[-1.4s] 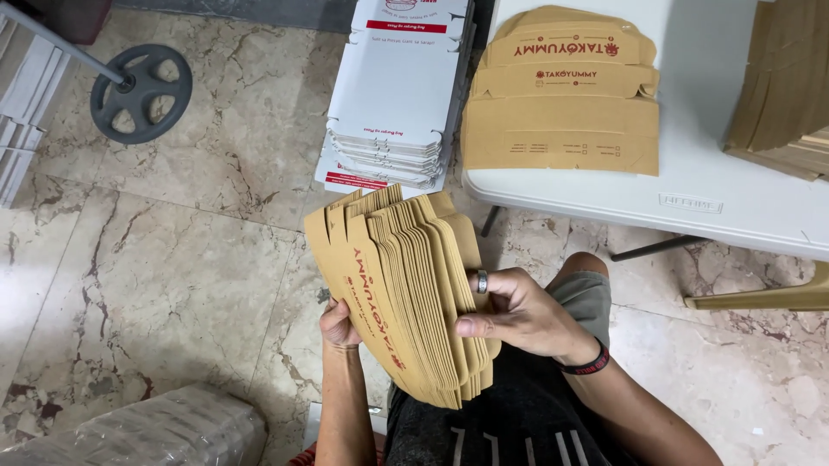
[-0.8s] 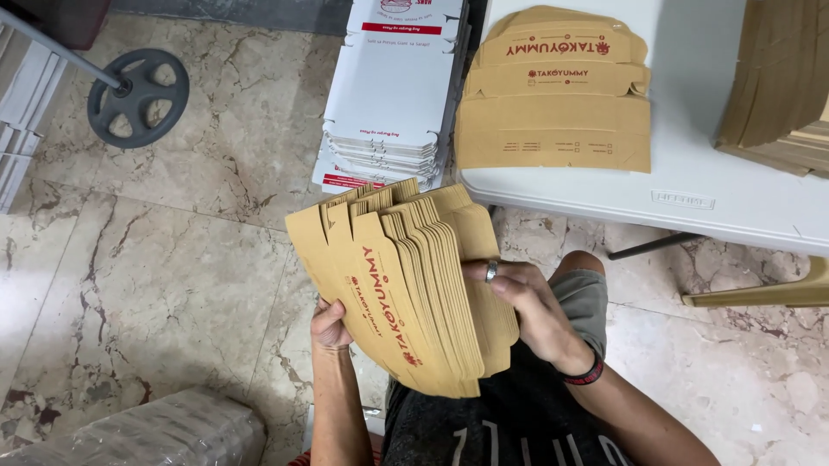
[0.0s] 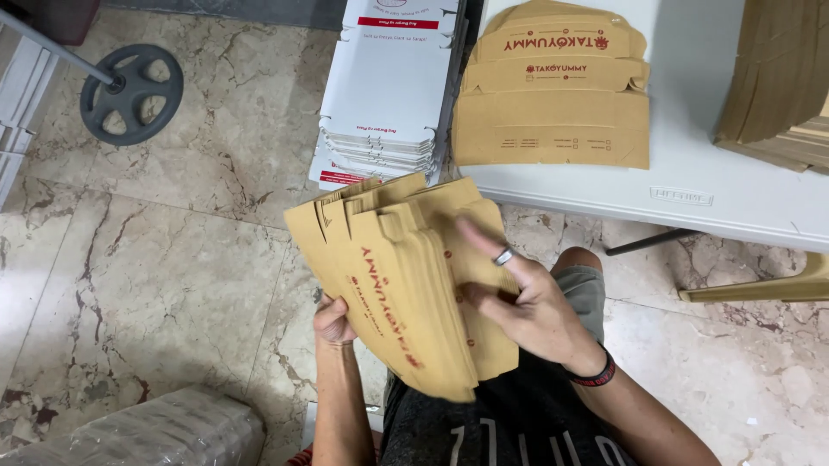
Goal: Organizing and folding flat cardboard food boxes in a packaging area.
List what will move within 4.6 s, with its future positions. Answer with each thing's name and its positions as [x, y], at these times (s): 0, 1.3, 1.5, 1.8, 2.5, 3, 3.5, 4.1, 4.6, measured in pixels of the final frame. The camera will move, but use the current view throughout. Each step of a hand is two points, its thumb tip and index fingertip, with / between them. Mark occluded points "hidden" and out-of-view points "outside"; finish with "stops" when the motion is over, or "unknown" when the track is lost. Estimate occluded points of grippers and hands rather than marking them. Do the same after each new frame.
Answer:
bundle of flat brown Takoyummy boxes: [399, 285] [409, 286] [410, 288] [416, 291] [418, 288] [414, 284] [420, 281] [428, 291] [411, 276]
left hand: [347, 303]/[339, 268] [354, 308]/[344, 267] [358, 307]/[349, 269] [360, 305]/[355, 268] [364, 310]/[358, 271] [363, 310]/[357, 272] [367, 311]/[355, 271] [369, 312]/[363, 275] [380, 300]/[372, 271]
right hand: [467, 297]/[460, 235] [473, 322]/[467, 274] [475, 329]/[472, 278] [475, 337]/[474, 283] [482, 312]/[482, 300] [482, 305]/[482, 272] [483, 331]/[488, 275] [473, 335]/[477, 284] [468, 309]/[491, 232]

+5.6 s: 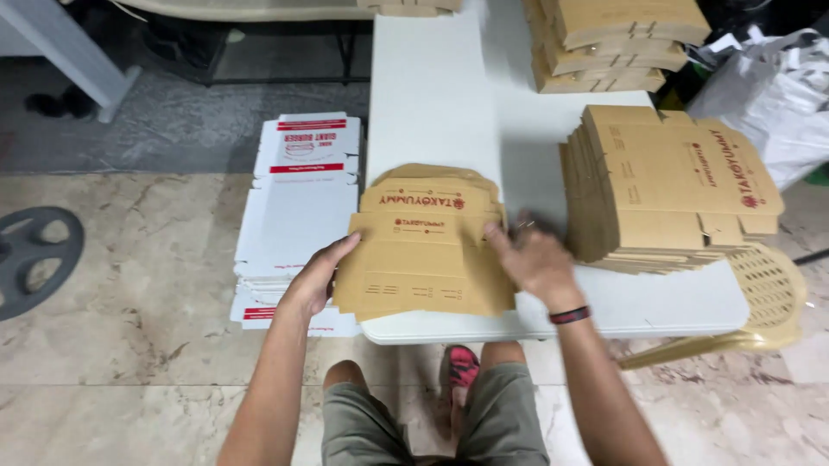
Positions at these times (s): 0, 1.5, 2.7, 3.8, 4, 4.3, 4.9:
bundle of flat brown Takoyummy boxes: [422, 252] [443, 264] [420, 207] [417, 167] stops
thin pile of flat brown Takoyummy boxes: [430, 175] [449, 233] hidden hidden hidden hidden hidden
left hand: [371, 228]/[354, 238] [393, 300]/[333, 234] [366, 215]/[360, 209] [378, 201]/[354, 187] [377, 200]/[355, 187] [372, 207]/[349, 191] [364, 198]/[348, 189]
right hand: [477, 227]/[501, 230] [506, 281]/[535, 232] [478, 201]/[490, 207] [475, 215]/[495, 155] [474, 213]/[496, 156] [470, 218]/[494, 165] [468, 215]/[491, 166]

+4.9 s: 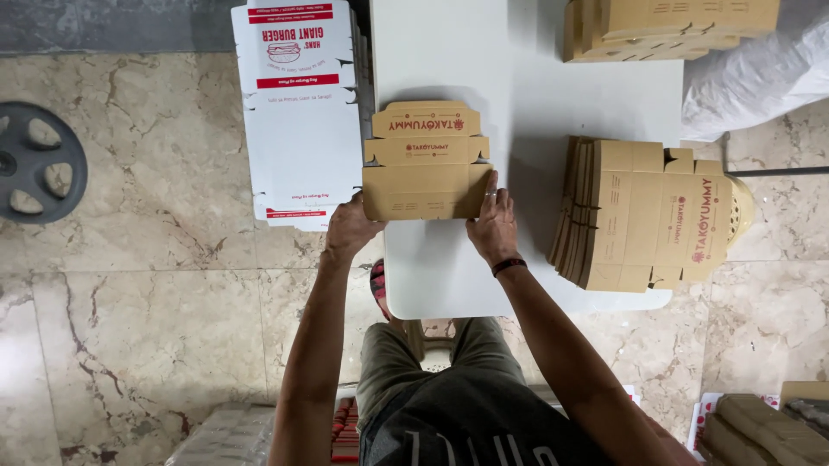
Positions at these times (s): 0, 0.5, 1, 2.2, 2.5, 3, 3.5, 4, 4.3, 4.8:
bundle of flat brown Takoyummy boxes: [658, 216] [658, 216] [658, 216] [646, 214] [646, 203] [641, 177] [644, 168] [643, 187] [643, 198] [631, 176]
left hand: [385, 221]/[368, 203] [394, 231]/[353, 191] [583, 314]/[570, 236] [587, 301]/[593, 247] [593, 303]/[595, 242] [611, 322]/[597, 248] [650, 241]/[676, 232] [657, 249]/[651, 254] [635, 262]/[647, 266] [771, 275]/[815, 282]
right hand: [472, 223]/[496, 176] [473, 229]/[504, 179] [721, 236]/[722, 251] [677, 241]/[721, 217] [686, 217]/[724, 198] [669, 223]/[710, 208] [682, 228]/[719, 207] [684, 246]/[712, 234] [679, 247]/[714, 233] [683, 231]/[720, 220]

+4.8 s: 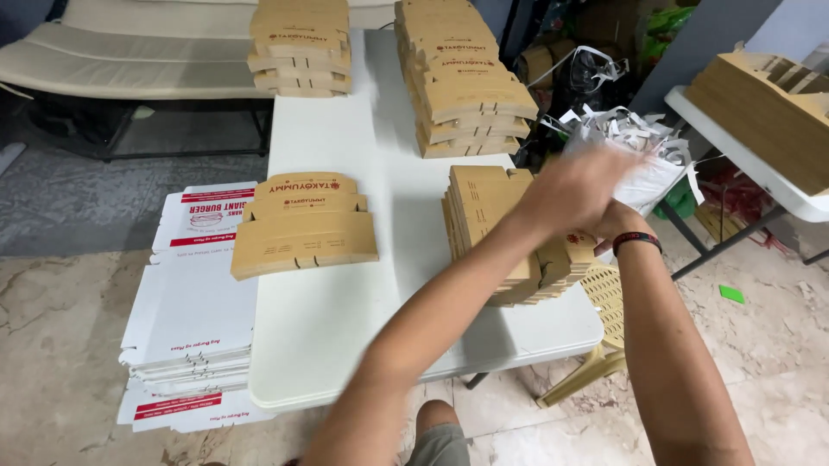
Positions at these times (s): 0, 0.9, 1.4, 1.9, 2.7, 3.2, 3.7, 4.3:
bundle of flat brown Takoyummy boxes: [505, 214] [522, 216] [530, 209] [405, 241] [351, 298] [266, 435] outside outside
left hand: [619, 166]/[650, 148] [490, 250]/[474, 238] [484, 247]/[476, 245] [303, 291]/[224, 231] [292, 334]/[275, 293] [228, 455]/[226, 425] outside outside
right hand: [560, 222]/[591, 217] [558, 217]/[591, 214] [568, 175]/[569, 189] [407, 242]/[434, 231] [312, 317]/[357, 289] [328, 421]/[380, 443] outside/[341, 412] outside

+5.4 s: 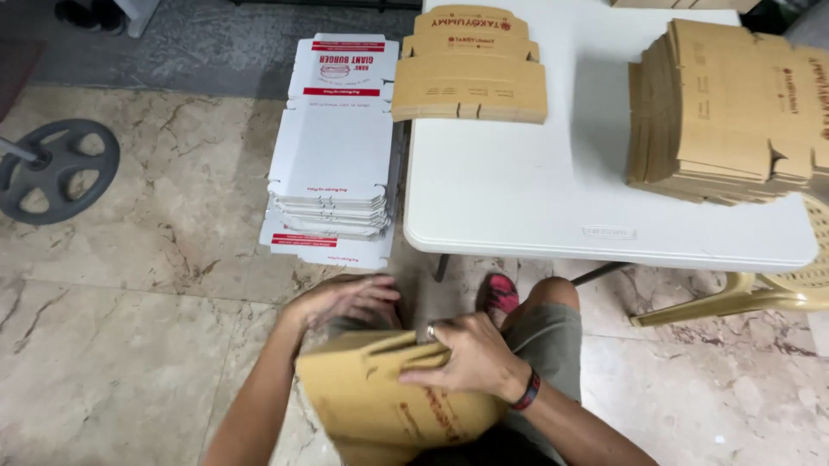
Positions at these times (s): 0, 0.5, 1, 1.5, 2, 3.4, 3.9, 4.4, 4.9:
bundle of flat brown Takoyummy boxes: [389, 395] [417, 318] [409, 281] [392, 350] [375, 349] [373, 353] [373, 346] [368, 351] [376, 348]
right hand: [400, 378]/[445, 355] [456, 320]/[465, 339] [446, 294]/[459, 285] [373, 312]/[410, 297] [340, 318]/[373, 297] [415, 333]/[411, 332] [412, 313]/[387, 286] [400, 341]/[378, 318] [412, 314]/[388, 285]

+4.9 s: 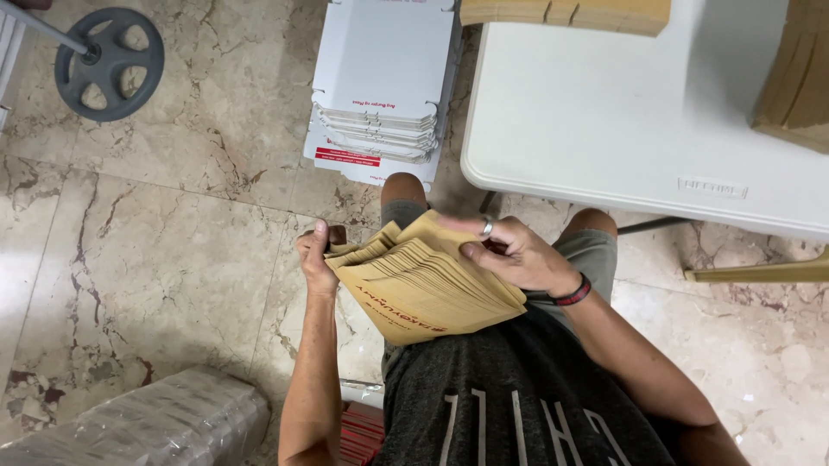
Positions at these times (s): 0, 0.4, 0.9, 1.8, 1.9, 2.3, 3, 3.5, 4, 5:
right hand: [468, 255]/[446, 222] [465, 272]/[448, 255] [470, 255]/[450, 216] [471, 262]/[453, 213] [470, 264]/[450, 218] [472, 266]/[451, 231] [470, 286]/[447, 249] [466, 309]/[448, 268] [467, 298]/[447, 267] [466, 263]/[442, 237]

